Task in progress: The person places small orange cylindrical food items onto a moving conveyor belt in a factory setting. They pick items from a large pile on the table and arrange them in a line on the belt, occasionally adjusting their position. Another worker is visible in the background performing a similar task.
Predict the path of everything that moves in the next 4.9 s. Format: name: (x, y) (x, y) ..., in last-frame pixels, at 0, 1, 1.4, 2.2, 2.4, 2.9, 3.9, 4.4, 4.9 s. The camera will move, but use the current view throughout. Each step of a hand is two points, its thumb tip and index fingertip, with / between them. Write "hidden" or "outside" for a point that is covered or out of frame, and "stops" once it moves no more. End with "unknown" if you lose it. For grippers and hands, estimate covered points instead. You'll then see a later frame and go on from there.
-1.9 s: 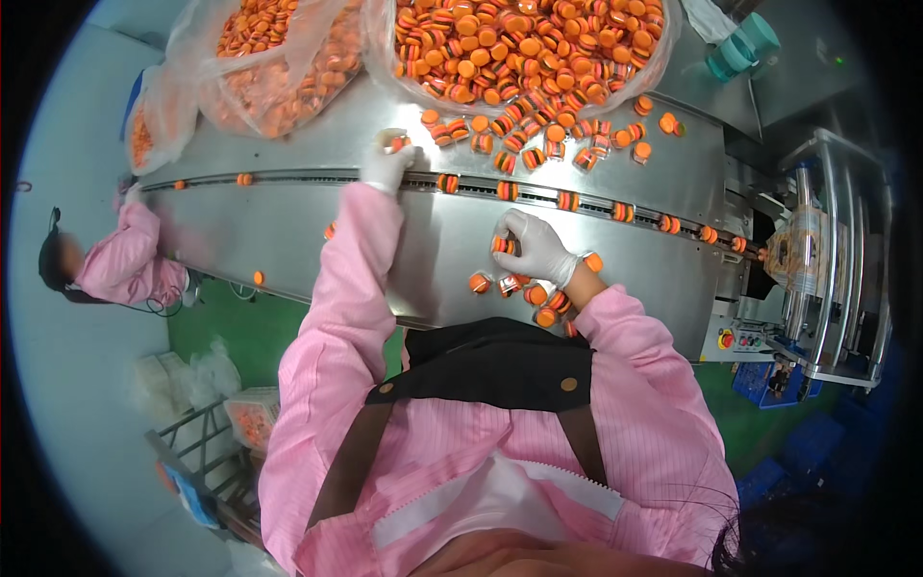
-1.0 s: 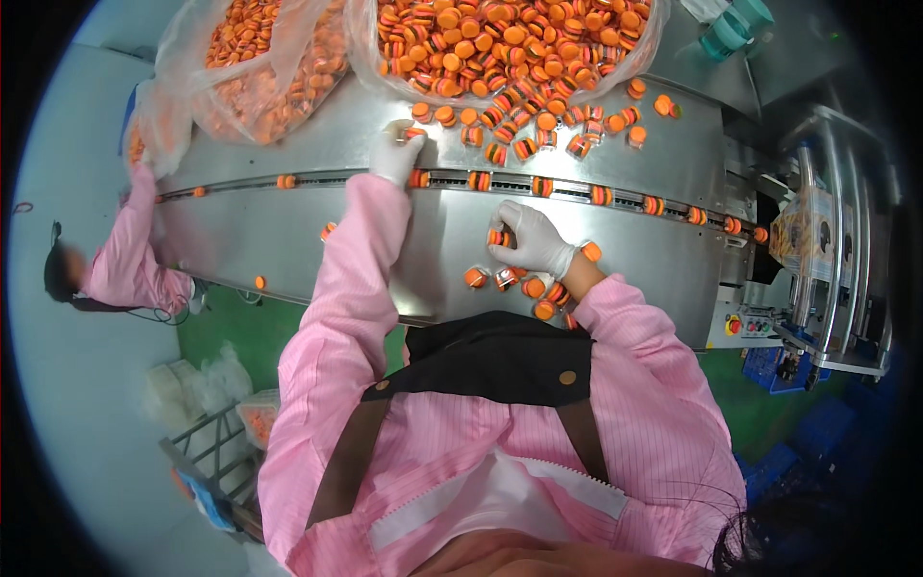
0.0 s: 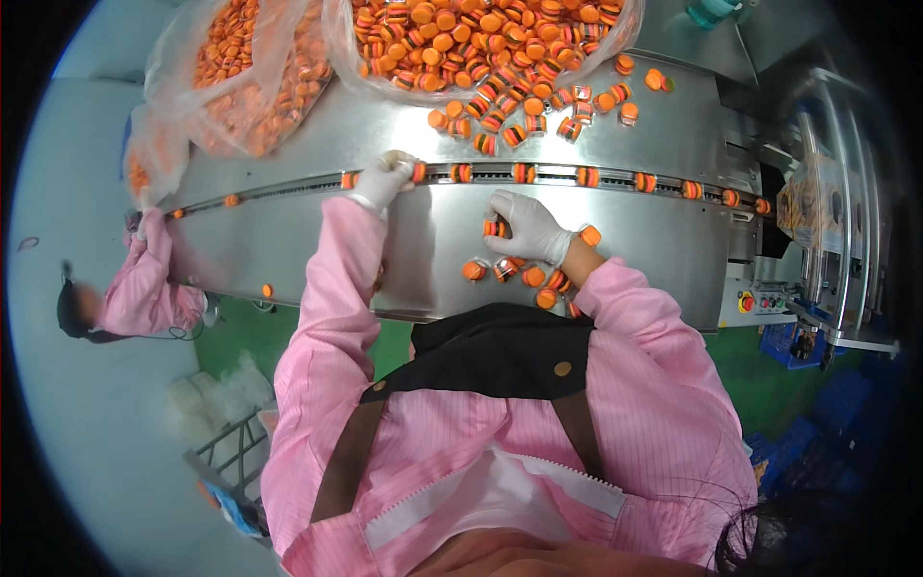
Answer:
orange burger-shaped candy: (496, 228) (496, 227) (496, 228) (495, 228) (489, 226) (486, 233) (486, 233) (490, 198) (524, 170)
orange burger-shaped candy: (418, 172) (664, 187) (664, 187) (664, 187) (664, 187) (664, 187) hidden hidden hidden
orange burger-shaped candy: (437, 120) (419, 174) (450, 173) (553, 176) (553, 176) (553, 176) hidden hidden hidden
orange burger-shaped candy: (459, 128) (459, 128) (462, 124) (483, 173) (483, 173) (483, 173) (643, 181) (695, 192) (695, 192)
orange burger-shaped candy: (590, 235) (590, 235) (590, 235) (590, 235) (590, 235) (590, 235) (590, 235) (590, 235) (621, 175)
left hand: (410, 160)/(413, 158) (410, 167)/(399, 164) (486, 124)/(445, 114) (457, 159)/(445, 151) (485, 144)/(475, 132) (446, 198)/(445, 189) (474, 228)/(469, 207) (493, 209)/(495, 192) (518, 153)/(493, 136)
right hand: (491, 237)/(497, 220) (493, 238)/(498, 218) (491, 237)/(499, 218) (491, 239)/(497, 219) (492, 237)/(495, 213) (624, 183)/(641, 174) (649, 174)/(643, 170) (610, 229)/(613, 200) (616, 180)/(623, 170)

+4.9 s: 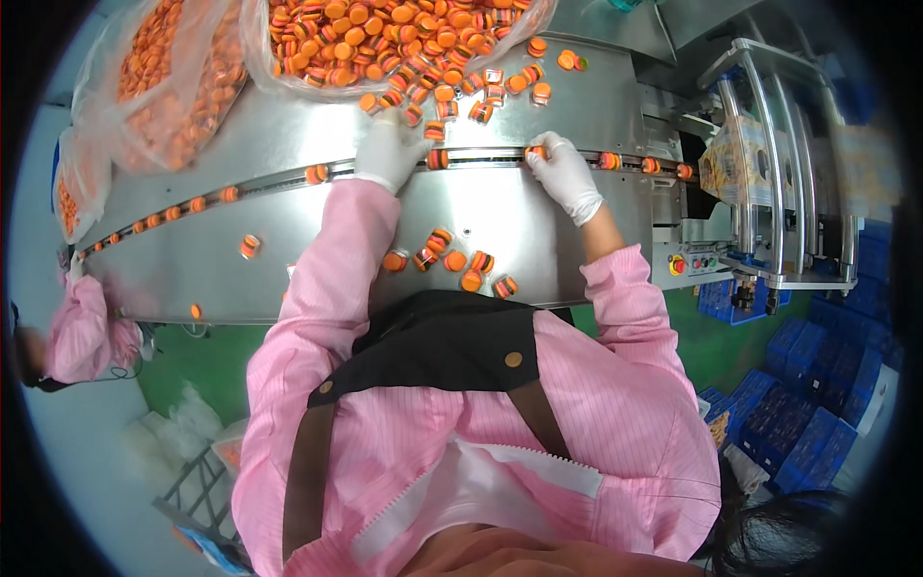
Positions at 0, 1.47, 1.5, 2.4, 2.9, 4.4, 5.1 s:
orange burger-shaped candy: hidden hidden hidden (510, 195) (503, 207) (502, 215) (501, 217)
orange burger-shaped candy: hidden hidden hidden (311, 221) (263, 185) hidden hidden
orange burger-shaped candy: hidden hidden hidden (361, 104) (361, 104) (305, 179) hidden
orange burger-shaped candy: hidden hidden hidden (381, 100) (381, 100) (381, 100) (284, 161)
left hand: (429, 142)/(404, 127) (424, 122)/(411, 111) (420, 124)/(409, 111) (321, 220)/(317, 210) (264, 187)/(259, 175) (299, 154)/(285, 155) (286, 165)/(282, 158)
right hand: (531, 159)/(537, 148) (567, 148)/(570, 134) (569, 142)/(571, 127) (499, 203)/(496, 189) (491, 212)/(495, 198) (492, 216)/(491, 202) (492, 219)/(490, 205)

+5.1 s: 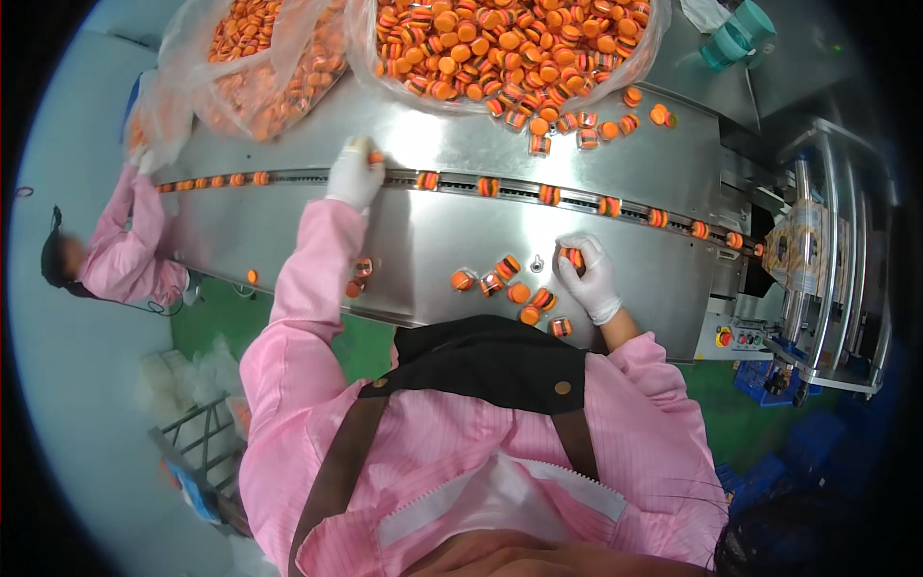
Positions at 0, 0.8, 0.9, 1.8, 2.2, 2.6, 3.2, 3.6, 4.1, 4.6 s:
orange burger-shaped candy: (375, 157) (469, 183) (469, 183) (469, 183) (469, 183) (469, 183) (469, 183) (469, 183) hidden hidden
orange burger-shaped candy: hidden hidden hidden (493, 175) (553, 198) (667, 249) stops
orange burger-shaped candy: hidden hidden hidden hidden hidden hidden (523, 136) (480, 179) (426, 236) (438, 240)
left hand: (375, 160)/(372, 152) (507, 109)/(524, 90) (508, 106)/(519, 92) (469, 165)/(463, 157) (516, 210)/(499, 196) (542, 166)/(538, 142) (521, 140)/(524, 130) (460, 197)/(458, 188) (411, 221)/(436, 219) (451, 235)/(448, 229)
right hand: (563, 259)/(563, 244) (561, 259)/(562, 247) (560, 258)/(562, 245) (560, 256)/(561, 243) (558, 257)/(560, 246) (558, 257)/(559, 245) (559, 254)/(561, 242) (558, 252)/(565, 234) (559, 249)/(564, 231) (586, 156)/(589, 139)

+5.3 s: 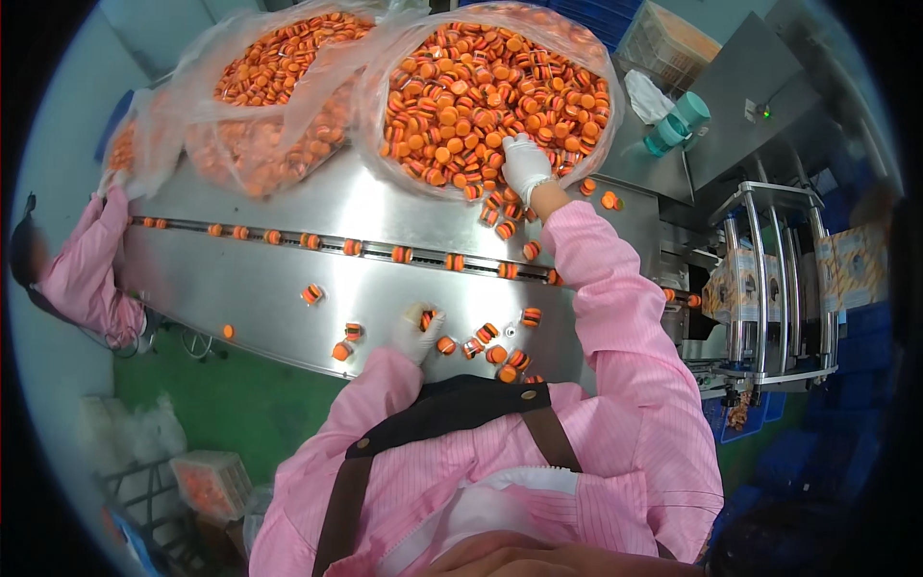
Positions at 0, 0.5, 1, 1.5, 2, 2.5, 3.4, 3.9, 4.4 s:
orange burger-shaped candy: (489, 215) (481, 223) (475, 238) stops
orange burger-shaped candy: hidden hidden hidden hidden hidden hidden (550, 156) (479, 267) hidden
right hand: (512, 160)/(510, 149) (479, 234)/(481, 213) (489, 246)/(483, 221) (553, 138)/(558, 133) (538, 115)/(538, 121) (528, 120)/(532, 126) (530, 163)/(546, 157) (474, 275)/(479, 266) (472, 244)/(482, 237)

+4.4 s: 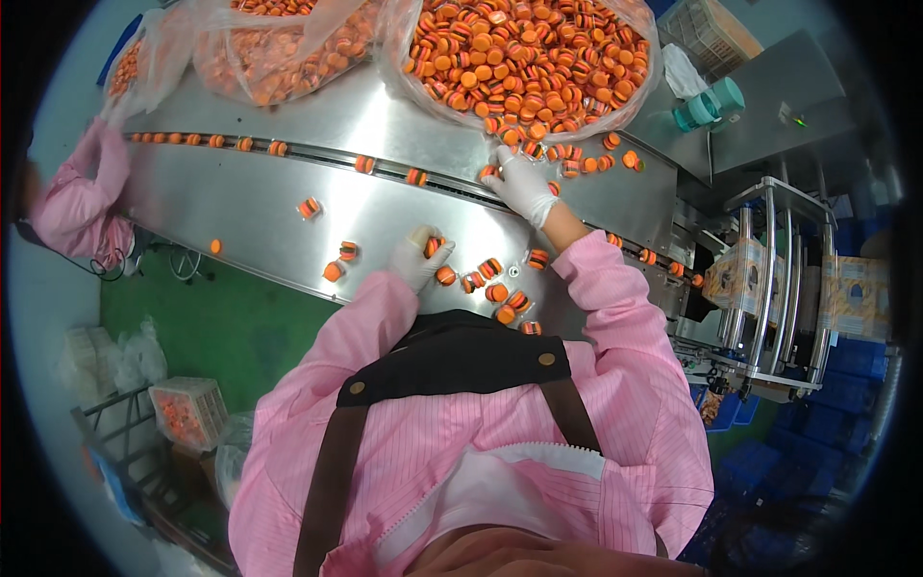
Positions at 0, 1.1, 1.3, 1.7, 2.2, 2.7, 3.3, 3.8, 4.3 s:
orange burger-shaped candy: hidden hidden hidden hidden (470, 229) (467, 258) stops
orange burger-shaped candy: hidden hidden hidden hidden hidden hidden (576, 124) (592, 161) (583, 178)
right hand: (486, 176)/(497, 171) (441, 195)/(435, 184) (482, 160)/(477, 142) (512, 139)/(508, 124) (473, 239)/(468, 220) (569, 131)/(582, 112) (567, 127)/(581, 106) (599, 169)/(594, 147) (589, 169)/(585, 161)

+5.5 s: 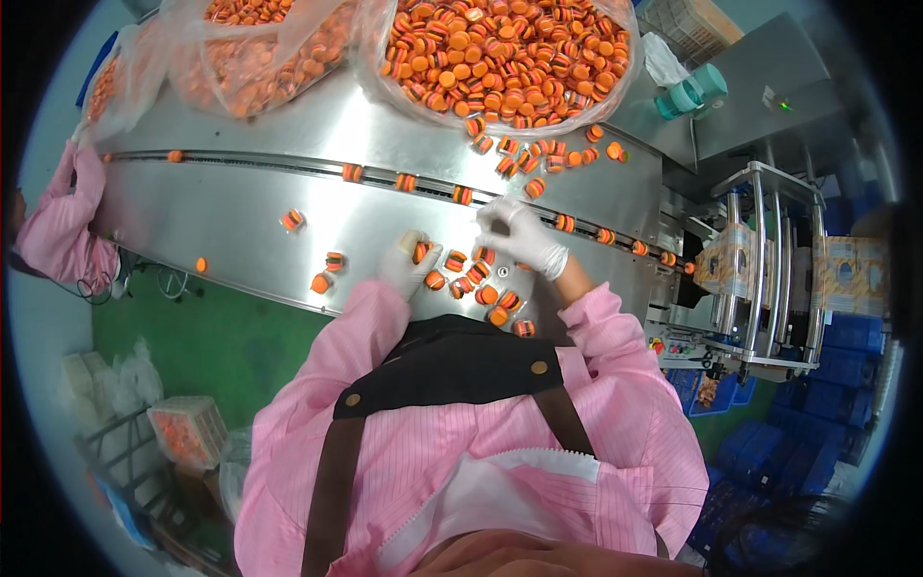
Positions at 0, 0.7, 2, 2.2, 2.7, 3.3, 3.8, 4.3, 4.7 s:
orange burger-shaped candy: hidden (475, 128) (463, 137) (387, 179) (422, 186) (467, 197) hidden hidden hidden
orange burger-shaped candy: hidden hidden (501, 170) (492, 180) (497, 204) hidden hidden hidden hidden
orange burger-shaped candy: hidden (486, 145) (486, 145) (486, 145) (488, 146) (427, 132) (367, 179) (440, 193) (498, 207)
orange burger-shaped candy: hidden (540, 190) (540, 190) (540, 190) (540, 190) (538, 191) (458, 196) (513, 210) hidden
orange burger-shaped candy: hidden hidden hidden (509, 149) (509, 149) (509, 149) (509, 149) (514, 156) (394, 161)
left hand: (437, 249)/(425, 243) (434, 247)/(427, 237) (458, 144)/(459, 135) (377, 180)/(380, 177) (480, 162)/(484, 144) (427, 133)/(431, 126) (372, 166)/(357, 152) (518, 165)/(518, 151) (399, 169)/(392, 156)
right hand: (481, 239)/(481, 218) (541, 82)/(559, 75) (497, 175)/(508, 160) (484, 183)/(499, 173) (498, 190)/(504, 182) (538, 197)/(541, 184) (453, 202)/(460, 193) (527, 175)/(539, 162) (519, 173)/(530, 164)

